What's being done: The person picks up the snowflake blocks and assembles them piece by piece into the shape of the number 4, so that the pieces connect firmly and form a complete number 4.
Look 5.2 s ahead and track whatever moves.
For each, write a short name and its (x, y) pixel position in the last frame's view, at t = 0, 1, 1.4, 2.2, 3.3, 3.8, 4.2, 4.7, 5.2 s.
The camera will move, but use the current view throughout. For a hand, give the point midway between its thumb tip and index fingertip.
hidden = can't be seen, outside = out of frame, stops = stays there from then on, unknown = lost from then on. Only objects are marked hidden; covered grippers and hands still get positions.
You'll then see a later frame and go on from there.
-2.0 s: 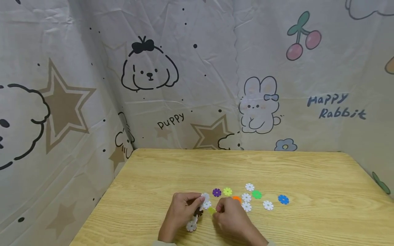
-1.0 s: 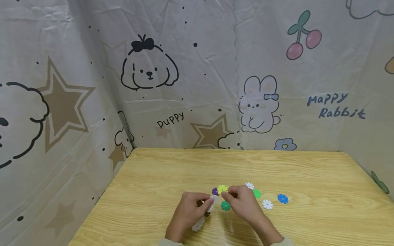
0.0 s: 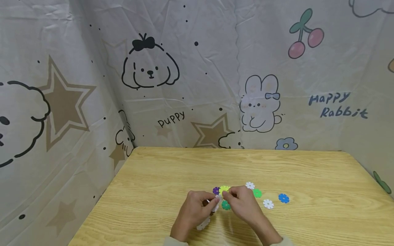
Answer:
white and brown snowflake block assembly: (211, 212) (215, 208) (215, 208) (199, 209) (192, 208) (191, 209) (191, 210) (192, 209) (196, 210)
yellow snowflake block: (224, 191) (225, 191) (226, 191) (208, 187) (199, 186) (197, 186) (196, 186) (198, 186) (203, 187)
left hand: (218, 198) (218, 197) (219, 196) (205, 191) (197, 191) (195, 191) (195, 191) (196, 191) (200, 191)
right hand: (225, 196) (225, 197) (225, 197) (214, 195) (207, 199) (207, 204) (206, 203) (208, 202) (213, 201)

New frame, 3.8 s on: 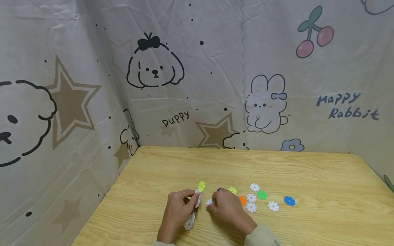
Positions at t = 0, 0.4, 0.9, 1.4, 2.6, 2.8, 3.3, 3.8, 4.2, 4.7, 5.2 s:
white and brown snowflake block assembly: (195, 210) (195, 210) (196, 210) (200, 211) (211, 215) (213, 215) (214, 215) (215, 214) (215, 213) (217, 212) (220, 210)
yellow snowflake block: (201, 187) (200, 186) (202, 187) (207, 187) (223, 194) (225, 194) (226, 195) (227, 194) (225, 193) (225, 191) (227, 189)
white snowflake block: (210, 204) (210, 204) (212, 205) (218, 202) (232, 187) (232, 186) (231, 187) (231, 187) (229, 186) (228, 183) (229, 183)
left hand: (199, 192) (199, 192) (200, 192) (204, 192) (219, 198) (220, 198) (221, 199) (221, 198) (220, 196) stops
right hand: (211, 205) (210, 204) (212, 203) (217, 202) (231, 185) (231, 184) (230, 186) (230, 186) (229, 187) (226, 191) (225, 195)

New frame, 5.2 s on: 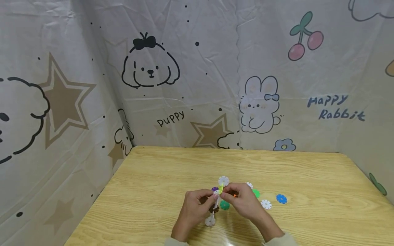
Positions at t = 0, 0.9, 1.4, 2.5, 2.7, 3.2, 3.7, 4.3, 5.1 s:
white and brown snowflake block assembly: (214, 208) (219, 202) (218, 200) (207, 194) (206, 194) (201, 194) (202, 195) (202, 194) (211, 191)
yellow snowflake block: (221, 188) (225, 183) (223, 182) (204, 175) (201, 175) (197, 175) (199, 176) (199, 176) (208, 171)
white snowflake block: (223, 181) (227, 176) (225, 174) (202, 168) (201, 167) (197, 167) (198, 168) (198, 169) (207, 163)
dark green snowflake block: (225, 205) (225, 205) (225, 205) (225, 205) (225, 205) (225, 205) (224, 205) (224, 204) (229, 195)
left hand: (218, 194) (215, 199) (217, 209) (210, 203) (209, 203) (204, 202) (205, 203) (205, 203) (213, 199)
right hand: (219, 193) (224, 188) (222, 186) (222, 191) (223, 193) (223, 201) (223, 205) (225, 203) (228, 195)

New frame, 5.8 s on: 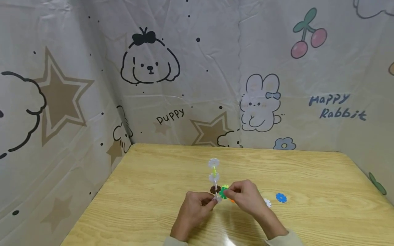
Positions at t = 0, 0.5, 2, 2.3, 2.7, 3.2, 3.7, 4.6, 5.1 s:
white and brown snowflake block assembly: (215, 190) (217, 190) (207, 188) (203, 187) (201, 186) stops
yellow snowflake block: (214, 170) (217, 173) (206, 169) (201, 168) (198, 167) stops
white snowflake block: (214, 163) (216, 164) (206, 162) (200, 161) (197, 159) stops
dark green snowflake block: (224, 193) (223, 194) (212, 193) (209, 192) (207, 192) stops
left hand: (216, 198) (217, 199) (209, 196) (206, 195) (204, 195) stops
right hand: (224, 192) (224, 194) (217, 191) (218, 190) (217, 189) (215, 188) (215, 191) stops

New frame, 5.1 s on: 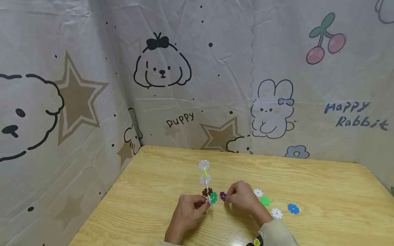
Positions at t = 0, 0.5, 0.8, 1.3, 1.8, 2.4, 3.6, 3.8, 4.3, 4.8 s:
white and brown snowflake block assembly: (207, 193) (210, 194) (213, 195) (215, 196) (216, 195) (215, 195) (217, 195) (214, 196) (210, 198) (210, 200)
yellow snowflake block: (205, 172) (208, 174) (212, 175) (214, 175) (213, 175) (213, 173) (210, 175) (208, 177) (206, 179) (209, 186)
white snowflake block: (204, 165) (207, 166) (211, 167) (214, 167) (212, 166) (212, 165) (209, 168) (206, 170) (204, 173) (208, 180)
dark green snowflake block: (213, 197) (215, 199) (219, 201) (221, 202) (222, 202) (222, 202) (224, 202) (222, 204) (218, 206) (218, 208)
left hand: (209, 201) (211, 203) (215, 204) (217, 205) (218, 206) (218, 205) (218, 196) (218, 196) (216, 197) (219, 199)

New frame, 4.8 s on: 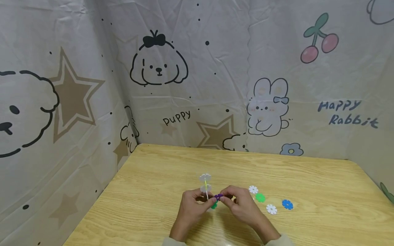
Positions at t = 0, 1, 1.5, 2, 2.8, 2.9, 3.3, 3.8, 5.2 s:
right hand: (218, 196) (230, 189) (230, 189) (228, 192) (230, 194) (229, 195) (231, 195) (228, 190) (224, 193)

